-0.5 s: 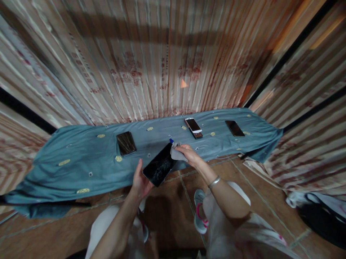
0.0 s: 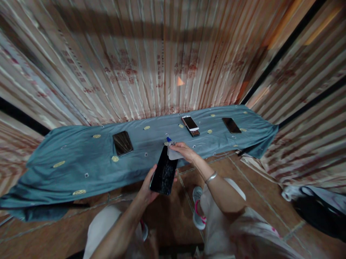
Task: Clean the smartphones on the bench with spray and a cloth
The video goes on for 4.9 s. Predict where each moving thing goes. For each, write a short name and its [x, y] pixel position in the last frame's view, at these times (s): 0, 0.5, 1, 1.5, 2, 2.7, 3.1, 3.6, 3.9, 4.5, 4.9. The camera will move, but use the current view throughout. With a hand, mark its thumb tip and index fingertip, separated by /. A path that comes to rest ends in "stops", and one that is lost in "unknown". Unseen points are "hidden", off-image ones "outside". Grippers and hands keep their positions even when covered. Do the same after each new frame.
light blue smartphone with cracked screen: [164, 170] [161, 165] [156, 160] [147, 157] [140, 157] [156, 161] [155, 158] [157, 164] [154, 157] [160, 163] [159, 162]
small gray cleaning cloth: [174, 152] [171, 149] [164, 151] [158, 162] [156, 181] [157, 156] [150, 164] [152, 157] [149, 164] [165, 144] [170, 148]
left hand: [158, 165]/[172, 165] [153, 162]/[167, 161] [147, 159]/[155, 155] [138, 156]/[149, 153] [130, 155]/[143, 151] [145, 157]/[158, 153] [143, 159]/[156, 156] [146, 159]/[159, 155] [143, 158]/[155, 156] [154, 160]/[165, 157] [151, 159]/[162, 155]
right hand: [167, 147]/[170, 151] [169, 141]/[167, 147] [162, 146]/[164, 155] [156, 155]/[155, 164] [156, 174]/[162, 181] [161, 159]/[154, 154] [156, 169]/[146, 164] [158, 164]/[149, 156] [154, 171]/[144, 165] [166, 145]/[162, 146] [168, 143]/[169, 145]

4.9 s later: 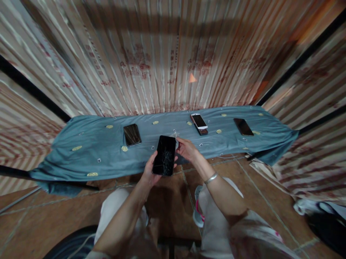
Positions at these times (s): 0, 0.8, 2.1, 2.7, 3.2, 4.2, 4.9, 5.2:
light blue smartphone with cracked screen: [165, 155] [172, 150] [170, 159] [168, 159] [165, 159] [158, 148] [165, 153] [168, 155]
small gray cleaning cloth: [177, 143] [180, 143] [171, 137] [169, 136] [165, 140] [159, 151] [159, 151] [168, 136]
left hand: [157, 151]/[168, 149] [178, 164]/[166, 143] [169, 152]/[171, 151] [167, 152]/[171, 152] [165, 150]/[167, 146] [158, 147]/[157, 145] unknown
right hand: [175, 138]/[175, 140] [177, 137]/[181, 144] [173, 147]/[168, 135] [173, 146]/[166, 135] [168, 151]/[163, 139] [164, 156]/[157, 147] [165, 160]/[156, 149] [169, 146]/[164, 137]

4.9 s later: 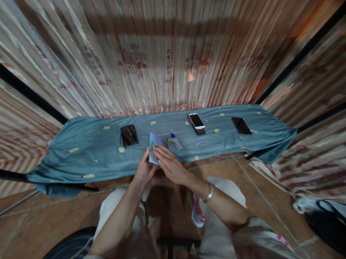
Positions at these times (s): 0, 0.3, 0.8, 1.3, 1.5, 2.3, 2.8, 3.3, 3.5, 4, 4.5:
light blue smartphone with cracked screen: [161, 153] [163, 156] [162, 153] [165, 152] [164, 153] [159, 155] [154, 154] [155, 154] [155, 154] [151, 152] [145, 149]
small gray cleaning cloth: [155, 152] [163, 136] [168, 141] [171, 144] [169, 145] [164, 150] [161, 153] [161, 155] [163, 155] [163, 168] [158, 165]
right hand: [160, 161]/[151, 150] [164, 147]/[160, 137] [167, 144]/[163, 139] [166, 142]/[169, 145] [165, 143]/[165, 146] [161, 152]/[162, 156] [163, 156]/[163, 163] [165, 160]/[158, 161] [166, 162]/[158, 162] [165, 168]/[157, 167] [163, 168]/[153, 166]

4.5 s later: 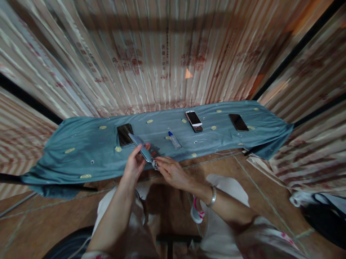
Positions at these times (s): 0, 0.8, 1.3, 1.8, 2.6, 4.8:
light blue smartphone with cracked screen: [142, 148] [165, 157] [167, 158] [164, 159] [167, 160] [170, 153]
small gray cleaning cloth: [155, 164] [160, 141] [164, 139] [166, 140] [159, 142] [157, 159]
left hand: [142, 146]/[143, 145] [169, 157]/[166, 144] [175, 167]/[167, 144] [168, 159]/[161, 145] [170, 157]/[168, 149] [146, 143]/[157, 143]
right hand: [159, 167]/[150, 164] [164, 144]/[156, 139] [166, 138]/[161, 140] [164, 141]/[164, 148] [164, 147]/[156, 141] [172, 139]/[167, 146]

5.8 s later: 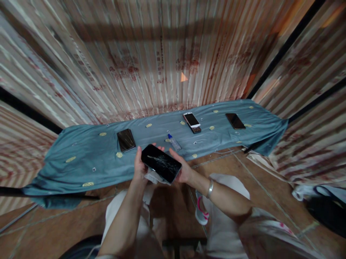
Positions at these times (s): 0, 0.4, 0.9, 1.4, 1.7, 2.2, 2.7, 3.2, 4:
light blue smartphone with cracked screen: [161, 163] [150, 157] [151, 160] [156, 166] [159, 168] [165, 171] [153, 161] [168, 159] [194, 121]
small gray cleaning cloth: [155, 177] [165, 174] [167, 175] [174, 176] [174, 172] [174, 164] [176, 176] [184, 178] [200, 133]
left hand: [139, 145]/[155, 145] [127, 145]/[141, 142] [133, 148]/[144, 143] [137, 147]/[154, 147] [141, 148]/[158, 150] [147, 150]/[164, 151] [129, 147]/[149, 145] [150, 143]/[166, 143] [151, 146]/[163, 146]
right hand: [169, 149]/[157, 158] [172, 152]/[158, 165] [167, 162]/[163, 168] [166, 162]/[170, 171] [167, 160]/[168, 168] [169, 154]/[167, 159] [170, 160]/[169, 168] [184, 164]/[183, 170] [200, 124]/[201, 126]

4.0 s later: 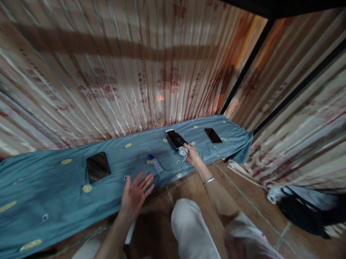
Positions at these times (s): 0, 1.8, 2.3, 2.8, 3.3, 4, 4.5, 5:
small gray cleaning cloth: [183, 153] [161, 173] [133, 189] [129, 184] [130, 184] [133, 174] hidden hidden
dark green smartphone: [98, 167] [98, 167] [98, 169] [99, 168] [100, 167] [120, 173] [133, 174] [134, 173]
left hand: [130, 175]/[144, 172] [139, 181]/[137, 176] [109, 174]/[84, 170] unknown
right hand: [183, 143]/[184, 146] [166, 161]/[160, 163] [135, 174]/[132, 178] [132, 172]/[127, 178] [134, 171]/[129, 176] [135, 162]/[131, 161] [144, 155]/[141, 156] [145, 156]/[142, 155]

